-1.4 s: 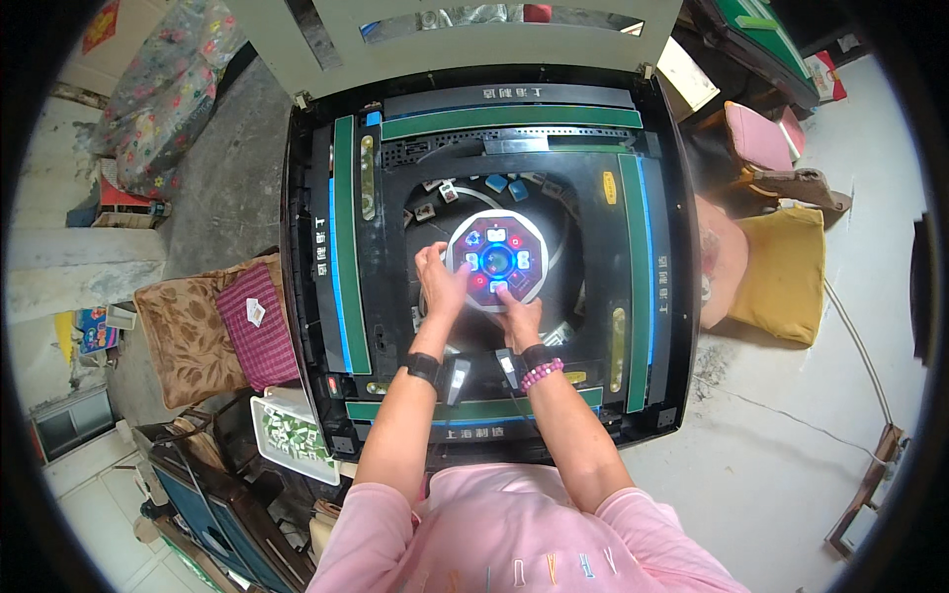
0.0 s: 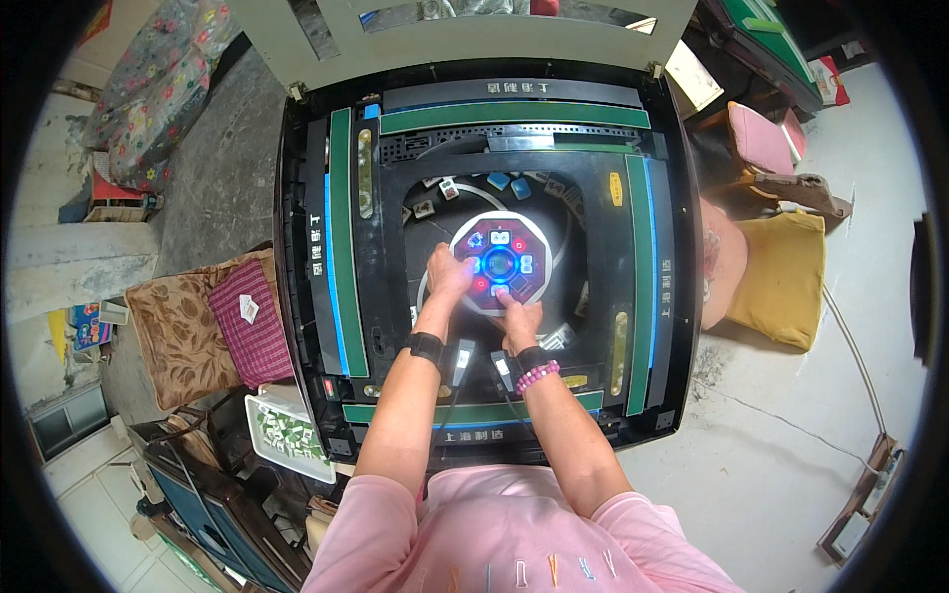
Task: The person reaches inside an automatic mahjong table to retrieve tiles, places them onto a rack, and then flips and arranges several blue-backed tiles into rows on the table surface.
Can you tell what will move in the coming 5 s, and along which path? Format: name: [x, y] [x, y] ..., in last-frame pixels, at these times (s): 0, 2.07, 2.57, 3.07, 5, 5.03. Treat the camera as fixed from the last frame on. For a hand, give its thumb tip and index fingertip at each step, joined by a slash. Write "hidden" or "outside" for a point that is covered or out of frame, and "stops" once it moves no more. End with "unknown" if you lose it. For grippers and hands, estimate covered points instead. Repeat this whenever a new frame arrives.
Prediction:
right hand: [499, 291]/[517, 283] [499, 290]/[517, 282] [499, 291]/[516, 283] [498, 288]/[512, 283] [527, 260]/[541, 258] [527, 260]/[541, 258]

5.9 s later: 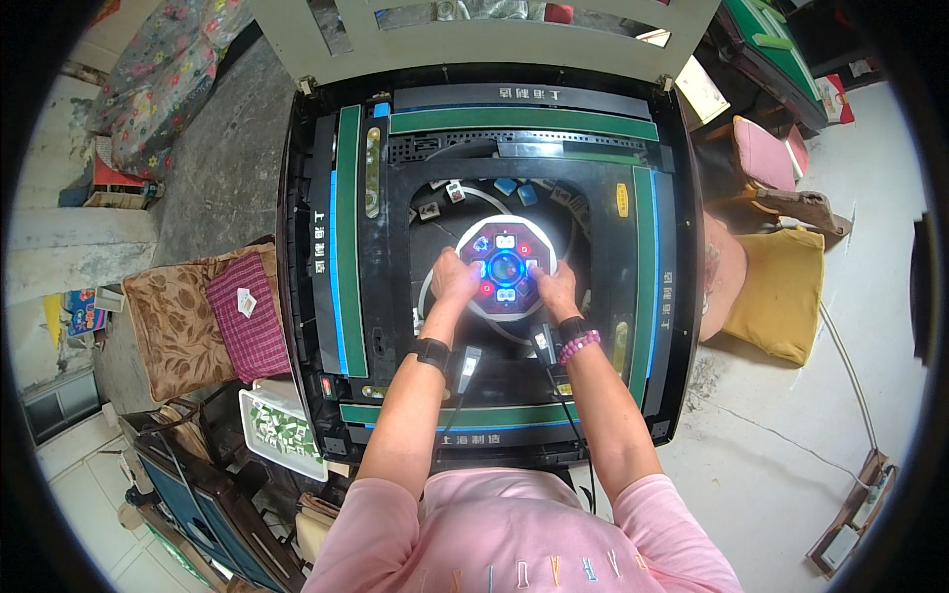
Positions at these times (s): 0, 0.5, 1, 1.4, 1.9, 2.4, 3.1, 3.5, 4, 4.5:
left hand: [477, 264]/[455, 257] [477, 264]/[454, 257] [477, 264]/[454, 257] [477, 265]/[454, 257] [477, 265]/[454, 257] [477, 264]/[455, 257] [477, 264]/[454, 257] [477, 264]/[455, 257] [475, 275]/[443, 250] [460, 381]/[443, 354]
right hand: [530, 268]/[544, 264] [530, 267]/[544, 264] [530, 267]/[543, 264] [530, 268]/[544, 264] [530, 266]/[543, 263] [530, 266]/[543, 263] [530, 267]/[542, 264] [531, 267]/[543, 262] [532, 274]/[547, 265] [492, 288]/[557, 258]

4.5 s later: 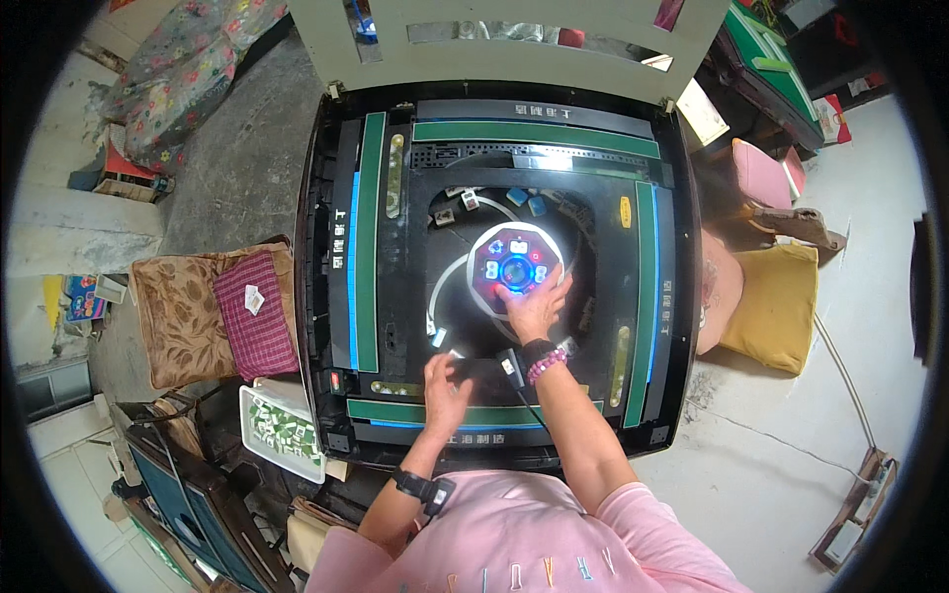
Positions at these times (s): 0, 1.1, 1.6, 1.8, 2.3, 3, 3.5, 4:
left hand: [467, 382]/[451, 355] [464, 437]/[463, 424] [457, 455]/[455, 442] [455, 462]/[452, 449] [448, 466]/[443, 453] [446, 461]/[442, 449] [444, 465]/[440, 456] [440, 469]/[437, 462]
right hand: [501, 292]/[563, 266] [539, 379]/[560, 349] [531, 391]/[545, 362] [520, 382]/[531, 352] [496, 327]/[494, 292] [505, 422]/[505, 393] [538, 477]/[541, 457] [547, 479]/[550, 460]

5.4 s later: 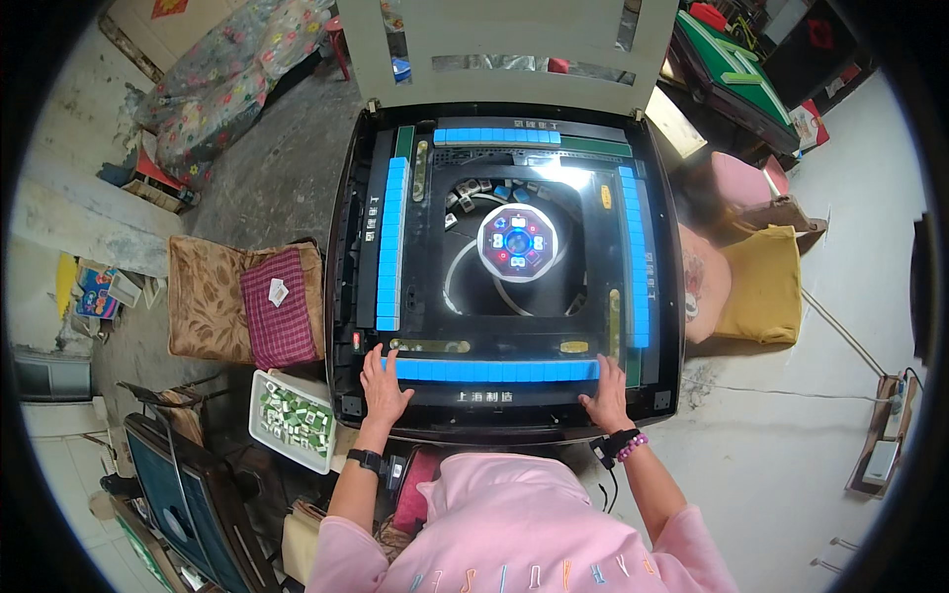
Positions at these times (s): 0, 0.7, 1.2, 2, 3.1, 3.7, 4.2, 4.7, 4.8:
row of blue-backed mahjong tiles: [497, 371] [494, 371] [494, 333] [513, 294] hidden hidden hidden hidden hidden
row of blue-backed mahjong tiles: [391, 243] [391, 243] [391, 243] [391, 243] [391, 243] [438, 235] hidden hidden hidden
left hand: [408, 391]/[392, 352] [412, 389]/[407, 361] [424, 383]/[410, 359] [489, 315]/[479, 281] [438, 294]/[415, 278] [463, 270]/[443, 247] [448, 214]/[442, 189] [476, 164]/[471, 140] [478, 171]/[471, 147]
right hand: [582, 398]/[600, 356] [574, 381]/[585, 357] [577, 319]/[579, 297] [554, 300]/[553, 278] [443, 235]/[426, 223] [428, 209]/[421, 200] [516, 185]/[515, 161] [534, 163]/[530, 140] [536, 167]/[529, 145]

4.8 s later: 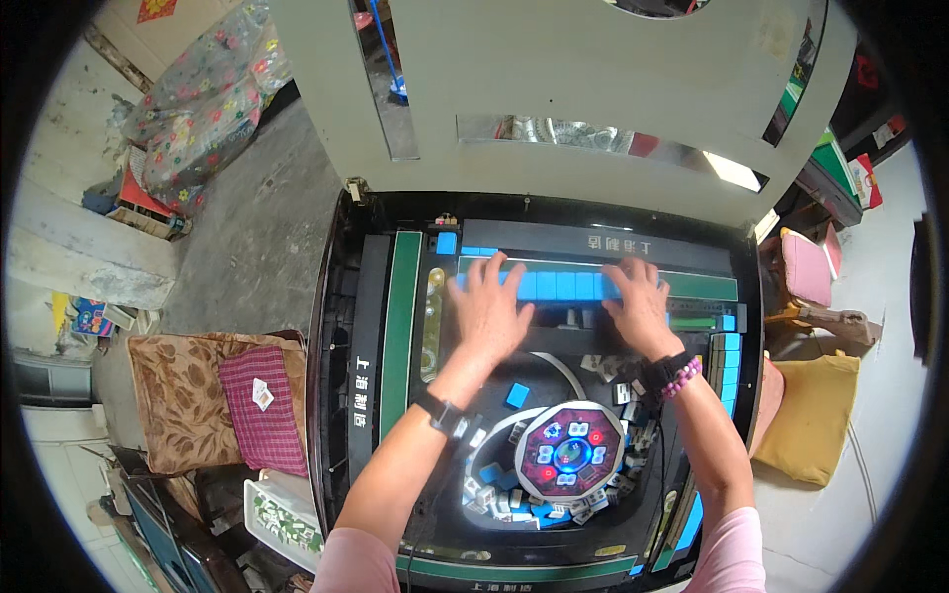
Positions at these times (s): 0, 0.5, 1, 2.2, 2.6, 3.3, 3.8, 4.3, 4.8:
row of blue-backed mahjong tiles: [556, 286] [557, 379] hidden hidden hidden hidden hidden hidden hidden
row of blue-backed mahjong tiles: [728, 393] [728, 393] [728, 393] [728, 393] [675, 500] hidden hidden hidden hidden
left hand: [526, 309]/[519, 269] [547, 421]/[538, 398] [575, 376]/[578, 353] [607, 397]/[606, 378] [699, 475]/[699, 460] [563, 477]/[566, 458] outside/[440, 583] outside outside
right hand: [612, 306]/[607, 271] [603, 413]/[597, 382] [589, 394]/[598, 366] [634, 462]/[662, 424] [657, 530]/[696, 511] [612, 477]/[639, 446] [554, 583]/[555, 569] outside outside

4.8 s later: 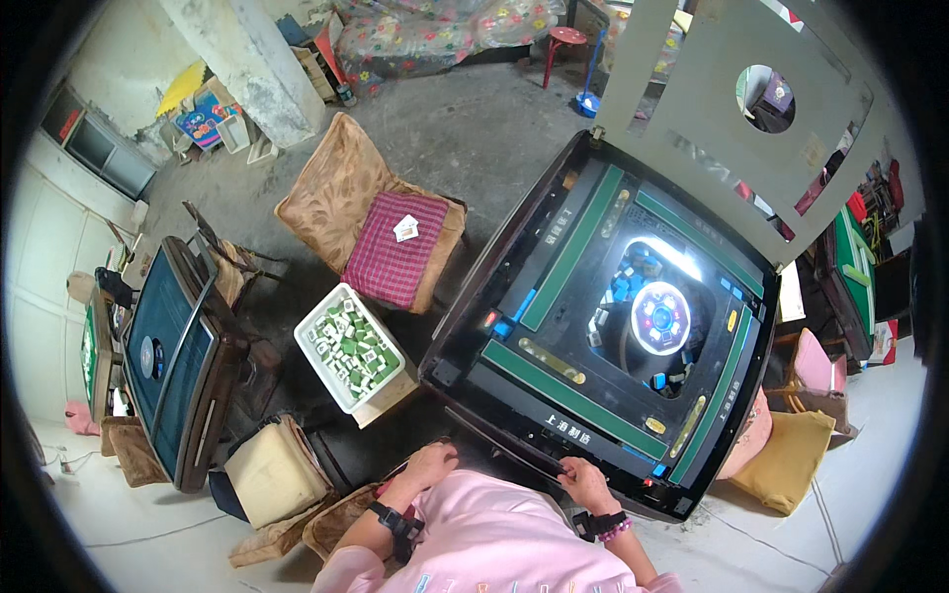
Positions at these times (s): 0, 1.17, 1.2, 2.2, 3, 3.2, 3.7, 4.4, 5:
left hand: [453, 463]/[453, 453] [387, 385]/[388, 378] [387, 384]/[389, 375] [355, 430]/[357, 429] [402, 355]/[407, 346] [409, 355]/[415, 347] [431, 327]/[437, 324] [466, 301]/[455, 294] [556, 205]/[560, 200]
right hand: [560, 479]/[562, 463] [463, 444]/[476, 433] [464, 443]/[477, 431] [465, 422]/[473, 409] [459, 399]/[464, 397] [462, 414]/[469, 412] [466, 424]/[477, 433] [454, 451]/[467, 453] [448, 451]/[465, 454]

